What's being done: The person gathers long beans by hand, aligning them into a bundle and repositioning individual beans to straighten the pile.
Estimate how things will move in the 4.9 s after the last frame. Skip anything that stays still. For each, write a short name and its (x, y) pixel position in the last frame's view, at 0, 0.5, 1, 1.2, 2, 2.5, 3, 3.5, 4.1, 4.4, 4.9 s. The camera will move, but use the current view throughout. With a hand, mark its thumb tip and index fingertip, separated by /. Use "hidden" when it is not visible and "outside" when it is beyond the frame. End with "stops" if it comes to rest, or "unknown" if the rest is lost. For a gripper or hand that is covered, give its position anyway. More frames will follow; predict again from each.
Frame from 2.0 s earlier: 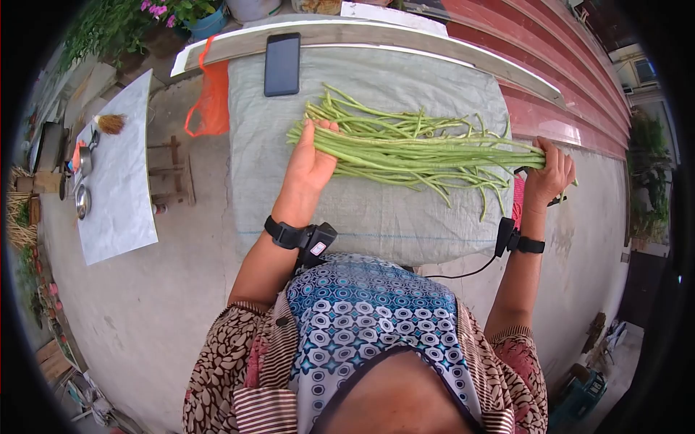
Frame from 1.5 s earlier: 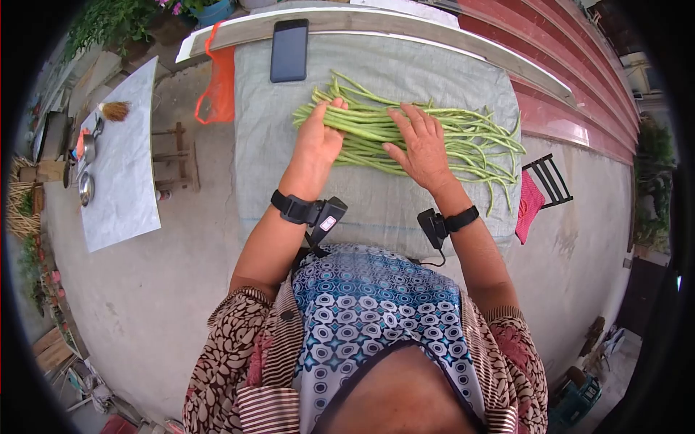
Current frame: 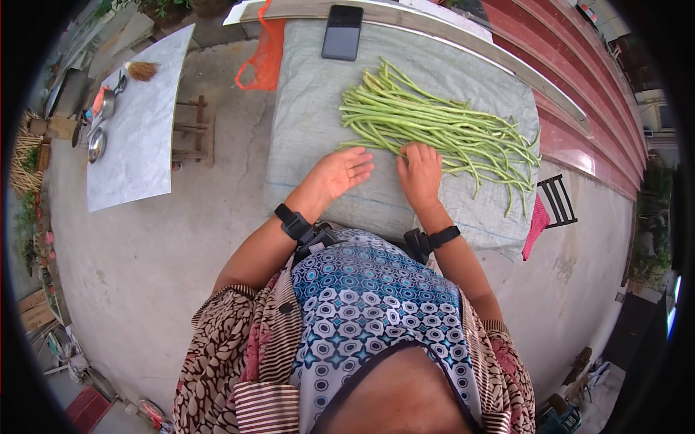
bundle of green long beans: (418, 128) (381, 181) (381, 182) (380, 175) (380, 190) (380, 188) (381, 184) (380, 176) (386, 186) (385, 194) (383, 198)
left hand: (359, 151)/(363, 150) (357, 149)/(368, 152) (356, 152)/(366, 155) (359, 149)/(371, 151) (356, 158)/(367, 162) (356, 158)/(367, 161) (350, 157)/(363, 154) (349, 151)/(357, 148) (350, 163)/(355, 153) (342, 164)/(351, 155) (340, 164)/(350, 151)
right hand: (402, 158)/(404, 152) (390, 189)/(391, 178) (394, 163)/(395, 156) (385, 178)/(387, 170) (389, 157)/(392, 146) (390, 165)/(395, 157) (383, 176)/(388, 171) (383, 177)/(386, 169) (375, 178)/(376, 171) (381, 183)/(378, 172) (381, 192)/(378, 183)

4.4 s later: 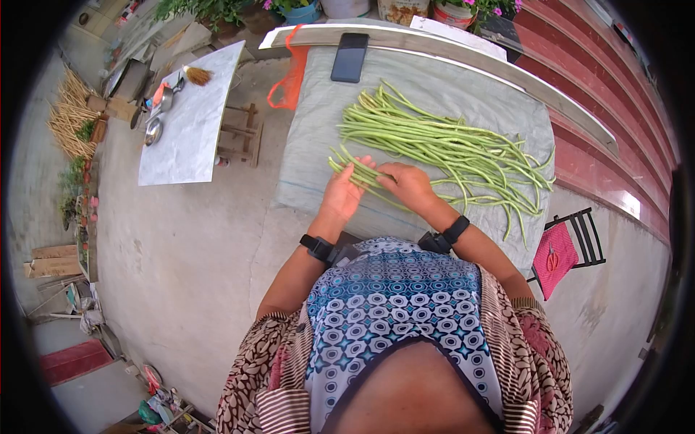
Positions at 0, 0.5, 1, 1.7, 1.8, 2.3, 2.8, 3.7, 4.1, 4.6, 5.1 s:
bundle of green long beans: (382, 189) (379, 190) (383, 192) (397, 196) (395, 195) (384, 197) (363, 187) (379, 199) stops
left hand: (349, 163)/(359, 157) (346, 160)/(357, 153) (323, 159)/(336, 164) (324, 159)/(332, 162) (326, 155)/(334, 158) (332, 154)/(343, 152) (322, 154)/(335, 149) (326, 155)/(334, 153) stops
right hand: (380, 180)/(379, 172) (379, 186)/(378, 180) (394, 208)/(393, 193) (512, 235)/(515, 220) (490, 202)/(492, 189) (394, 149)/(392, 140) (371, 183)/(370, 176) (411, 181)/(410, 175) (387, 189)/(386, 184) (387, 166)/(385, 154) (386, 153)/(388, 145)

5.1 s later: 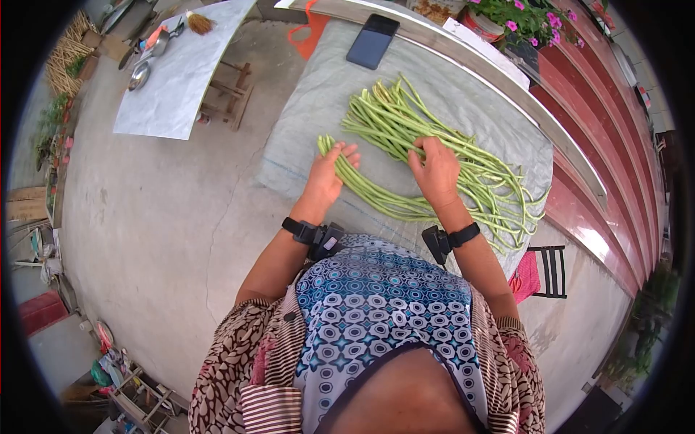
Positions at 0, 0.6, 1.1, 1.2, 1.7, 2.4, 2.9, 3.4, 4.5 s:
bundle of green long beans: (382, 200) (384, 197) (384, 200) (384, 201) (380, 197) (402, 198) (417, 204) (417, 202) (403, 191)
left hand: (336, 144)/(344, 143) (340, 138)/(350, 138) (341, 141)/(345, 147) (343, 142)/(345, 147) (341, 143)/(348, 144) (349, 145)/(354, 150) (351, 145)/(355, 151) (362, 143)/(363, 145) (377, 137)/(386, 132)
right hand: (412, 155)/(417, 148) (393, 182)/(397, 178) (412, 154)/(416, 139) (424, 144)/(427, 129) (399, 170)/(400, 160) (449, 204)/(454, 198) (504, 234)/(511, 228) (490, 208)/(493, 200) (427, 203)/(430, 198)

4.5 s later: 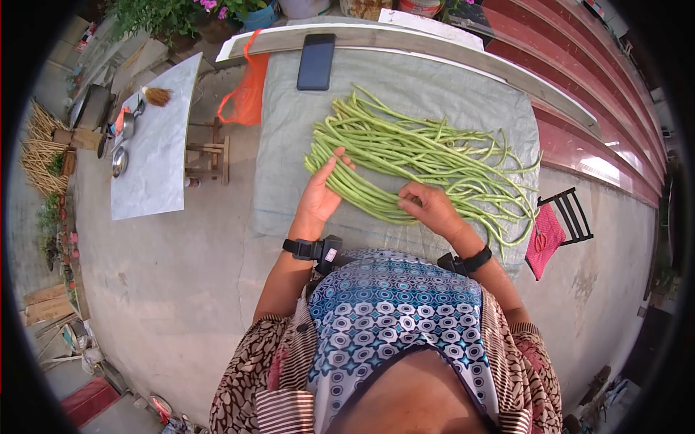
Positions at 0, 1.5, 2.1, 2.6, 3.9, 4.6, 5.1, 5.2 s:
left hand: (331, 158)/(341, 150) (329, 162)/(332, 162) (329, 163)/(333, 162) (329, 166)/(333, 163) (331, 169)/(340, 165) (329, 166)/(329, 159) stops
right hand: (401, 205)/(404, 198) (391, 180)/(392, 172) (383, 175)/(385, 171) (385, 186)/(385, 181) (385, 169)/(384, 165) (416, 199)/(430, 197) (393, 173)/(396, 164) (385, 176)/(386, 167)

